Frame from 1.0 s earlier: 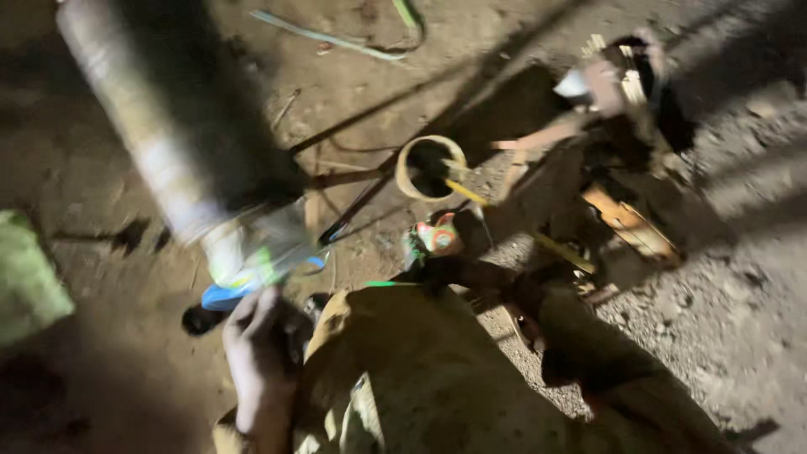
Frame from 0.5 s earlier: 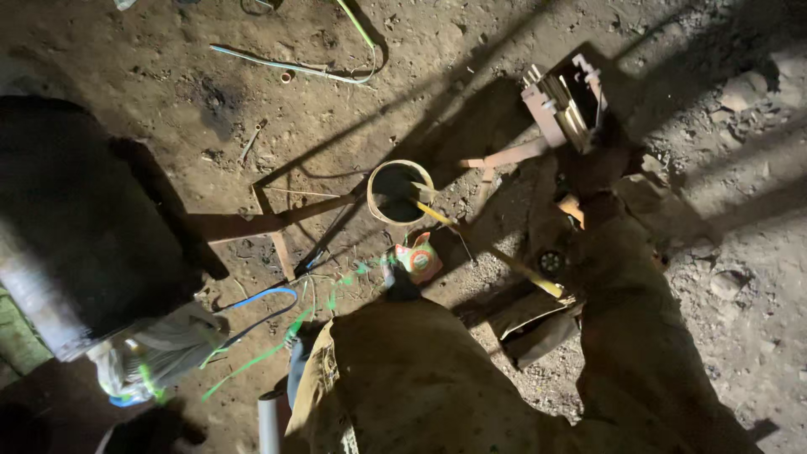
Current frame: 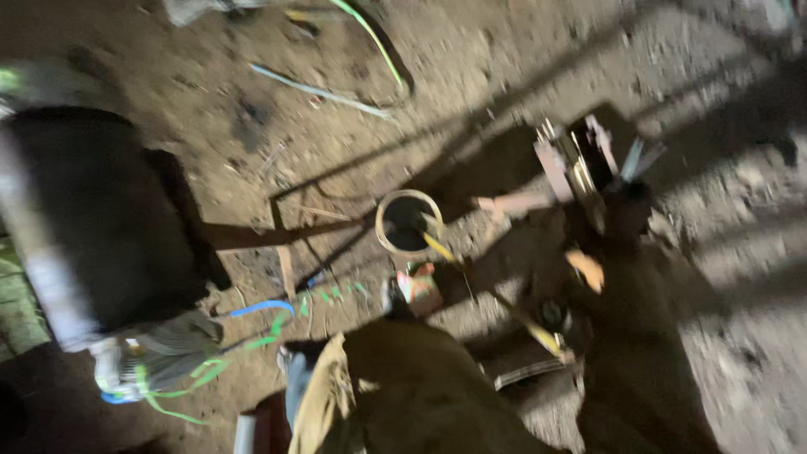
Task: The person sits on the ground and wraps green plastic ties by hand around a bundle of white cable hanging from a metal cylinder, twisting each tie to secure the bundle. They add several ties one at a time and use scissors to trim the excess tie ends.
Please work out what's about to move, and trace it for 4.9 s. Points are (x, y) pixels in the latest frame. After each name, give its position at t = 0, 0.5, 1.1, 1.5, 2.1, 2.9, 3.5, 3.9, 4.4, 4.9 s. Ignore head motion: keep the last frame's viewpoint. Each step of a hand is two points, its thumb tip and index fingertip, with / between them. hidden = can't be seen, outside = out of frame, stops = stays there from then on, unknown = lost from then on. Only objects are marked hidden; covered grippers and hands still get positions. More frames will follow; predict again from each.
blue-handled scissors: (634, 166) (329, 302) (229, 433) (334, 345) (354, 303) (269, 331) (510, 233) hidden hidden hidden
green plastic tie strip: (183, 411) (183, 411) (183, 411) (183, 411) (126, 425) (126, 431) (195, 432) (243, 418) (225, 416) (268, 394)
flat blue cable: (258, 308) (258, 308) (258, 308) (258, 308) (258, 308) (258, 308) (258, 308) (258, 308) (258, 308) (114, 378)
left hand: (219, 380)/(227, 358) (327, 336)/(330, 296) outside/(199, 437) (145, 418)/(168, 389) (178, 400)/(191, 388) (178, 409)/(190, 394) (206, 451)/(214, 438) (234, 437)/(241, 423) (256, 405)/(265, 397) outside
right hand: (606, 184)/(615, 175) (374, 329)/(361, 297) (312, 441)/(272, 411) (357, 397)/(338, 378) (403, 308)/(358, 282) (312, 337)/(281, 329) (525, 215)/(509, 192) (553, 191)/(565, 187) (366, 333)/(351, 312) (262, 348)/(252, 328)

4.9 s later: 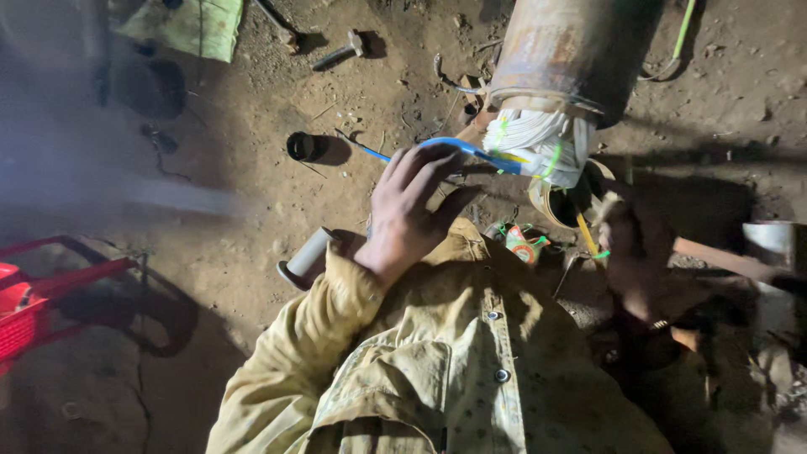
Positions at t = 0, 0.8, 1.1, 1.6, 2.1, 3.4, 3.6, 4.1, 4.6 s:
green plastic tie strip: (601, 255) (570, 186) (560, 163) (585, 178) (538, 161) (560, 153) (484, 205) (567, 175) (679, 135)
metal cylinder with white cable bundle: (567, 63) (567, 63) (567, 63) (567, 63) (567, 63) (567, 63) (586, 30) (585, 46) (580, 56)
flat blue cable: (441, 143) (396, 187) (485, 145) (515, 132) (512, 126) (518, 139) (405, 145) (477, 152) (500, 162)
left hand: (476, 194)/(464, 159) (508, 166)/(489, 146) (515, 152)/(494, 121) (516, 135)/(493, 91) (505, 127)/(497, 85) (502, 126)/(497, 104) (522, 132)/(521, 119) (488, 166)/(474, 113) (496, 183)/(478, 164)
right hand: (601, 214)/(597, 191) (542, 172)/(534, 172) (545, 163)/(534, 163) (686, 140)/(678, 113) (706, 117)/(666, 70) (545, 140)/(555, 126) (519, 146)/(528, 141) (562, 181)/(562, 166) (576, 165)/(606, 151)

